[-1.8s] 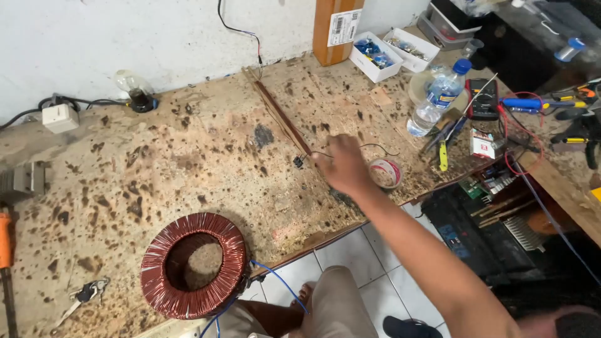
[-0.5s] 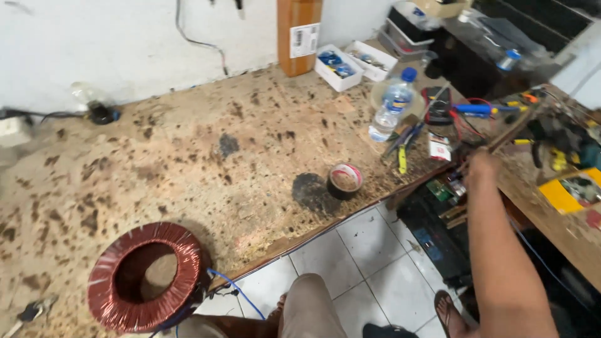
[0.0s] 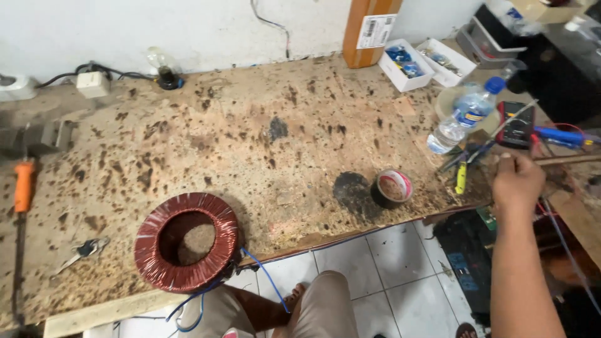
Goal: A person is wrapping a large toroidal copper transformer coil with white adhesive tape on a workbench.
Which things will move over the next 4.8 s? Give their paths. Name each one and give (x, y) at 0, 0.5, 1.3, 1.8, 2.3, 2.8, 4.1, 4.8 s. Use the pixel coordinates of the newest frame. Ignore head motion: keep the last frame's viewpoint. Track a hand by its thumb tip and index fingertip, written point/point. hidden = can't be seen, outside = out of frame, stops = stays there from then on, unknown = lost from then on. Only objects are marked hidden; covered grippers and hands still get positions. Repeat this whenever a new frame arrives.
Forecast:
right hand: (507, 154)/(496, 153) (457, 221)/(451, 228) outside outside outside outside outside outside

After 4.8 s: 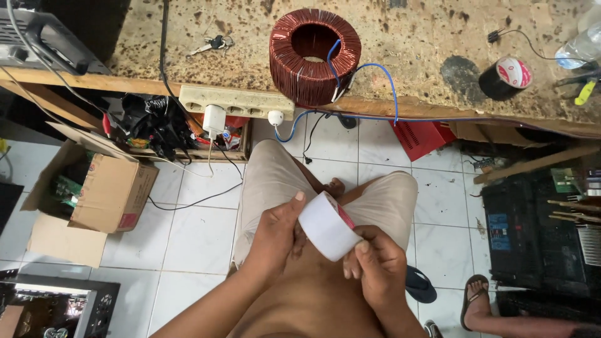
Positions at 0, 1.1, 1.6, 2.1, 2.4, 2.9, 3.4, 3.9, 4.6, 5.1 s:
white adhesive tape roll: (330, 225) (299, 195) (299, 213) (302, 214) (308, 208) (304, 220) (299, 223) (303, 221) (296, 216) (290, 220)
left hand: (301, 193)/(296, 232) (277, 194)/(296, 189) (274, 184)/(303, 187) (284, 189)/(299, 218) (288, 194)/(307, 227) (295, 199)/(307, 185) (289, 198)/(305, 190) (290, 196)/(301, 188) (288, 202)/(296, 186) (283, 201)/(292, 189)
right hand: (361, 244)/(349, 237) (318, 221)/(318, 215) (319, 234)/(313, 218) (307, 245)/(315, 204) (310, 235)/(309, 224) (311, 244)/(306, 237) (306, 251)/(303, 238) (317, 241)/(312, 228) (303, 239)/(301, 240) (297, 246)/(304, 237)

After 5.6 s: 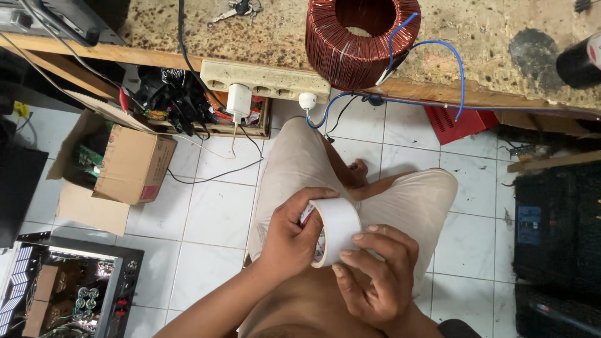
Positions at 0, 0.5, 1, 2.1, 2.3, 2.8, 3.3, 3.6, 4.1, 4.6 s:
white adhesive tape roll: (331, 231) (335, 239) (335, 240) (352, 274) (352, 280) (351, 291) (356, 293) (355, 290) (356, 290) (350, 284)
left hand: (320, 208)/(336, 197) (329, 215)/(343, 208) (322, 216)/(336, 207) (337, 223)/(331, 259) (340, 228)/(320, 260) (353, 241)/(330, 268) (361, 247)/(379, 272) (355, 242)/(344, 274) (359, 246)/(371, 270) (352, 236)/(320, 260)
right hand: (341, 264)/(346, 255) (344, 271)/(340, 264) (348, 270)/(333, 271) (394, 303)/(396, 256) (395, 300)/(404, 272) (399, 302)/(381, 299) (401, 296)/(394, 312) (397, 290)/(392, 306) (401, 294)/(392, 305) (397, 287)/(408, 293)

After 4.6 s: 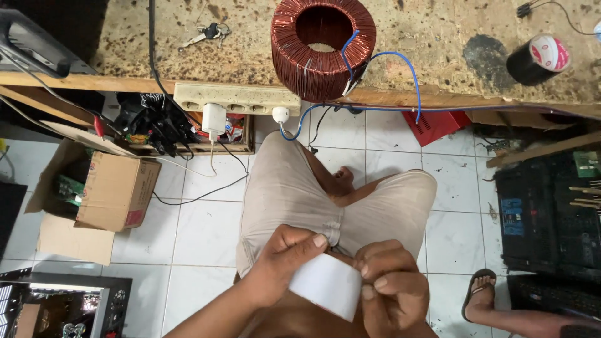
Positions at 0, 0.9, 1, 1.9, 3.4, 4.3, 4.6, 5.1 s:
toroidal copper transformer coil: (323, 45) (323, 45) (323, 45) (323, 45) (323, 45) (323, 45) (323, 45) (332, 22)
white adhesive tape roll: (326, 285) (310, 286) (309, 283) (309, 275) (356, 249) (362, 242) (385, 245) (368, 208)
left hand: (326, 239)/(297, 265) (326, 240)/(316, 272) (324, 236)/(299, 266) (320, 228)/(281, 250) (327, 235)/(332, 237) (345, 227)/(344, 224) (323, 155)/(314, 113) (360, 84)/(339, 44)
right hand: (369, 283)/(379, 288) (354, 277)/(355, 287) (361, 276)/(361, 289) (356, 273)/(351, 284) (345, 265)/(358, 225) (362, 239)/(354, 235) (384, 235)/(379, 235) (369, 194)/(361, 198)

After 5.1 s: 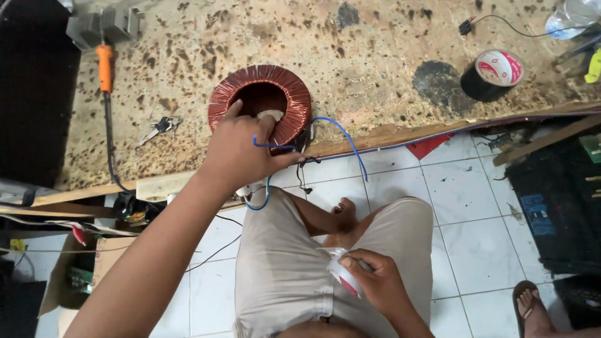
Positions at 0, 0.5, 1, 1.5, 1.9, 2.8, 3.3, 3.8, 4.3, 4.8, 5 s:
toroidal copper transformer coil: (260, 108) (258, 96) (220, 39) (195, 45) (208, 68) (199, 81) (177, 65) (201, 74) (211, 82) (217, 82) (223, 87)
white adhesive tape roll: (347, 275) (345, 259) (330, 224) (308, 205) (300, 184) (243, 127) (239, 129) (238, 120) (241, 117) (269, 150) (268, 147)
left hand: (302, 158)/(274, 124) (294, 111)/(261, 95) outside/(212, 22) outside/(189, 36) (183, 70)/(198, 71) (137, 68)/(159, 60) (150, 30)/(192, 28) (178, 17)/(180, 61) (177, 16)/(188, 52) (177, 13)/(150, 45) (182, 17)/(165, 52)
right hand: (345, 260)/(338, 263) (345, 243)/(339, 245) (334, 212)/(330, 224) (305, 197)/(303, 205) (318, 160)/(310, 172) (237, 72)/(228, 91) (228, 71)/(219, 92) (250, 76)/(240, 72) (237, 142)/(247, 135) (258, 155)/(290, 176) (257, 151)/(272, 170)

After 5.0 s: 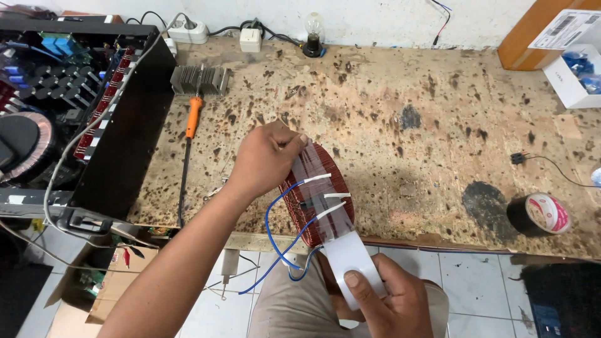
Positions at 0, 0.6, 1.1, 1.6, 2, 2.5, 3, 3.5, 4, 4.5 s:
toroidal copper transformer coil: (318, 193) (317, 194) (317, 193) (316, 193) (315, 193) (312, 193) (316, 193) (308, 179) (306, 172) (300, 158)
white adhesive tape roll: (355, 269) (358, 269) (357, 265) (353, 265) (347, 261) (345, 255) (348, 263) (339, 249) (326, 251) (315, 227)
left hand: (303, 135)/(283, 162) (303, 135)/(276, 159) (300, 136)/(277, 160) (301, 143)/(292, 150) (300, 145)/(308, 152) (259, 179)/(264, 167) (317, 225)/(324, 203) (291, 182)/(289, 210) (284, 164)/(306, 177) (271, 121)/(294, 143)
right hand: (349, 275)/(352, 288) (353, 273)/(357, 290) (352, 268)/(348, 277) (351, 269)/(351, 280) (347, 268)/(354, 284) (351, 267)/(344, 246) (350, 281)/(335, 278) (339, 253)/(340, 276) (326, 237)/(321, 266) (316, 215)/(314, 242)

